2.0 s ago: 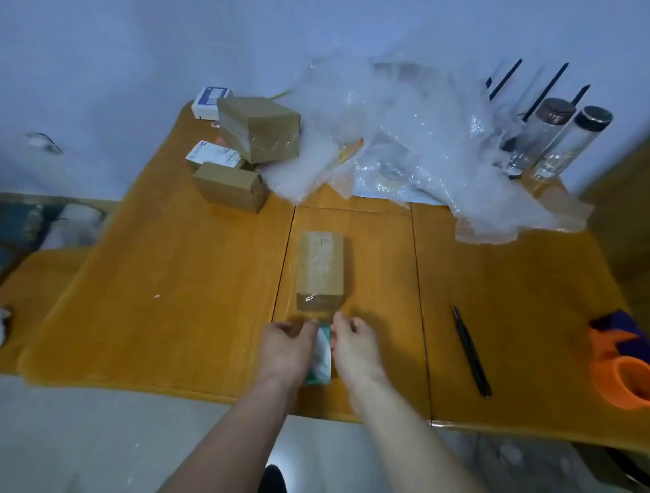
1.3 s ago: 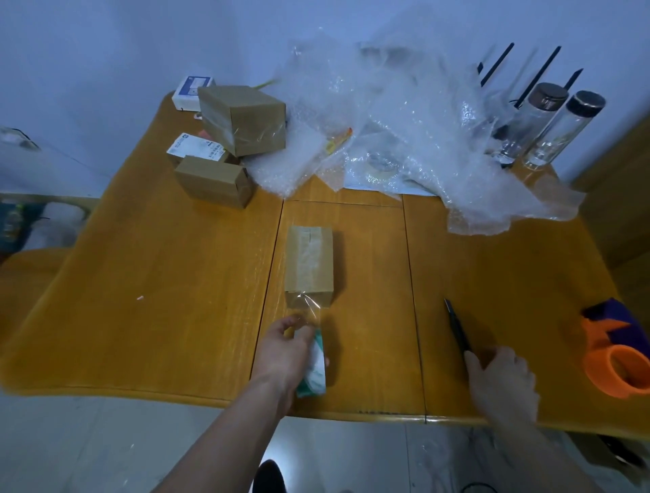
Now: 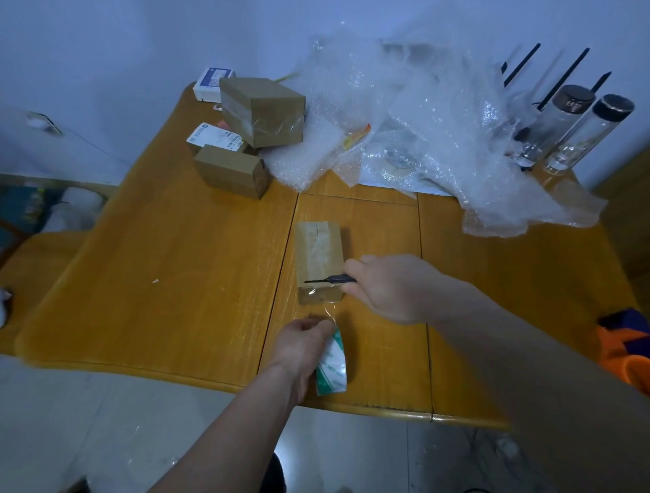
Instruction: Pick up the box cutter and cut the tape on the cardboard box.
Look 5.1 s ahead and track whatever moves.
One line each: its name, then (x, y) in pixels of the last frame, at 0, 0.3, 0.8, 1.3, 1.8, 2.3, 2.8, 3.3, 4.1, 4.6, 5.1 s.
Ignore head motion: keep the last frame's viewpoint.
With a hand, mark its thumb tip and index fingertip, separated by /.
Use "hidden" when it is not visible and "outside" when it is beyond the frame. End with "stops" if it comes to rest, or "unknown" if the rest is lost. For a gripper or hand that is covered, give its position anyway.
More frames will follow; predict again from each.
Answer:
black box cutter: (350, 278) (345, 293) (347, 294) (346, 300) (330, 306) (343, 307) (355, 297) (335, 281) (327, 281) (335, 279) (329, 287)
clear tape roll with green and white core: (330, 362) (329, 362) (336, 363) (336, 362) (337, 360) (337, 364) (332, 378) stops
left hand: (339, 324)/(329, 324) (338, 327)/(330, 326) (335, 322)/(328, 325) (328, 320)/(329, 326) (331, 318)/(331, 324) (336, 321)/(333, 327) (338, 331)/(335, 341) stops
right hand: (345, 280)/(351, 280) (344, 290)/(341, 285) (354, 293)/(347, 292) (358, 295)/(344, 286) (356, 292)/(353, 298) (363, 282)/(353, 284) (361, 293)/(359, 294) (315, 290)/(332, 284) (314, 293)/(325, 269) (317, 294)/(333, 276) (334, 301)/(337, 279)

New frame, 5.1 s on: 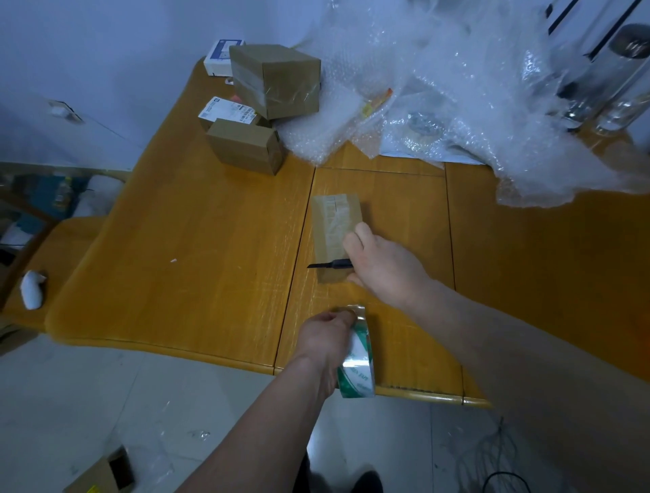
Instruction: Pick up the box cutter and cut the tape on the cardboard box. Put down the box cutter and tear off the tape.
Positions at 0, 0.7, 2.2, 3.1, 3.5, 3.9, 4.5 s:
black box cutter: (349, 263) (346, 264) (497, 339) outside stops
clear tape roll with green and white core: (354, 357) (353, 357) (371, 317) hidden hidden hidden hidden
left hand: (356, 310)/(357, 317) (356, 310)/(357, 318) (367, 265)/(376, 274) unknown
right hand: (356, 278)/(358, 255) (341, 283)/(354, 255) (495, 324)/(510, 331) unknown

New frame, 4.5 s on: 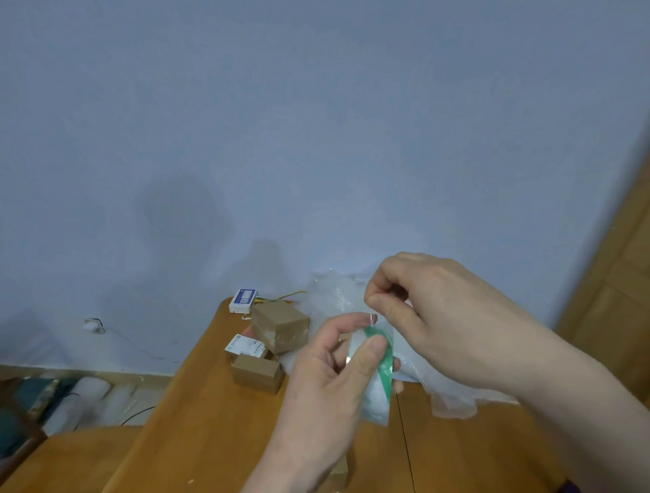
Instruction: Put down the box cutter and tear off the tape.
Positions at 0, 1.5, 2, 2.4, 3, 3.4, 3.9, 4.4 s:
clear tape roll with green and white core: (370, 373) (374, 390) (366, 386) (360, 386) (369, 390) (380, 380) (387, 367) (386, 402)
left hand: (382, 344)/(381, 325) (359, 328)/(380, 327) (354, 327)/(372, 320) (371, 335)/(369, 327) (368, 345)/(348, 300) (373, 360)/(347, 299) (377, 359)/(367, 301) (379, 379)/(385, 348)
right hand: (372, 290)/(371, 302) (372, 318)/(357, 305) (367, 315)/(361, 321) (356, 320)/(359, 328) (371, 319)/(368, 313) (374, 326)/(373, 320) (374, 338)/(368, 311) (400, 361)/(389, 378)

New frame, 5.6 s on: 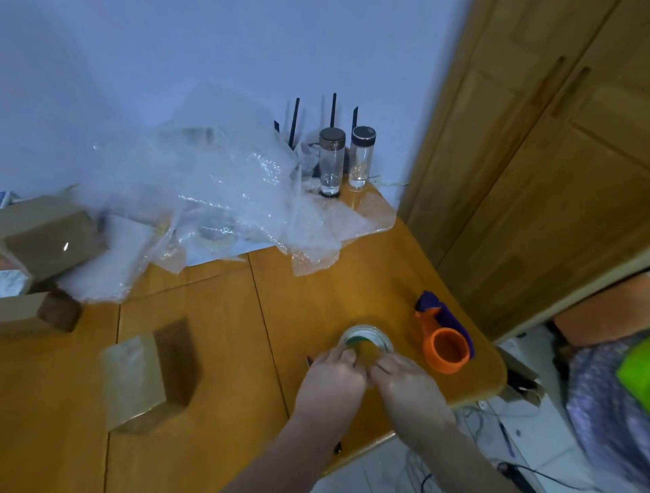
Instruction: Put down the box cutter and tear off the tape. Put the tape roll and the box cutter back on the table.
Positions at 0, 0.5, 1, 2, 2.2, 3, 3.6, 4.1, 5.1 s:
black box cutter: (323, 403) (323, 403) (323, 403) (273, 327) (253, 315) (180, 294) (218, 341) (302, 417) (308, 379)
clear tape roll with green and white core: (366, 350) (370, 357) (375, 364) stops

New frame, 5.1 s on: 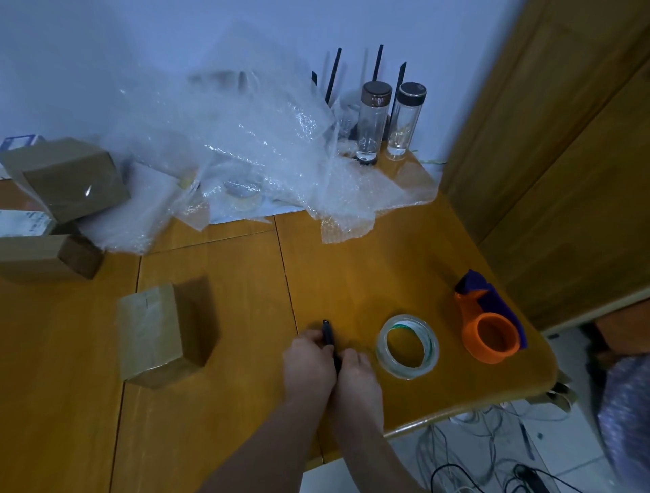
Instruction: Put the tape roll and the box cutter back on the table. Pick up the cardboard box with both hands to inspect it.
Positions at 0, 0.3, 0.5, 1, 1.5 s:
black box cutter: (333, 352) (332, 358) (324, 360) (303, 368) (303, 368)
small taped cardboard box: (158, 334) (158, 334) (158, 334) (160, 333) (171, 348)
left hand: (326, 343)/(320, 332) (318, 339)/(307, 330) (259, 332)/(263, 327) (118, 352)/(109, 320) (125, 378)/(119, 342)
right hand: (334, 368)/(337, 355) (327, 362)/(337, 349) (289, 342)/(298, 327) (165, 350)/(179, 328) (174, 367)/(186, 347)

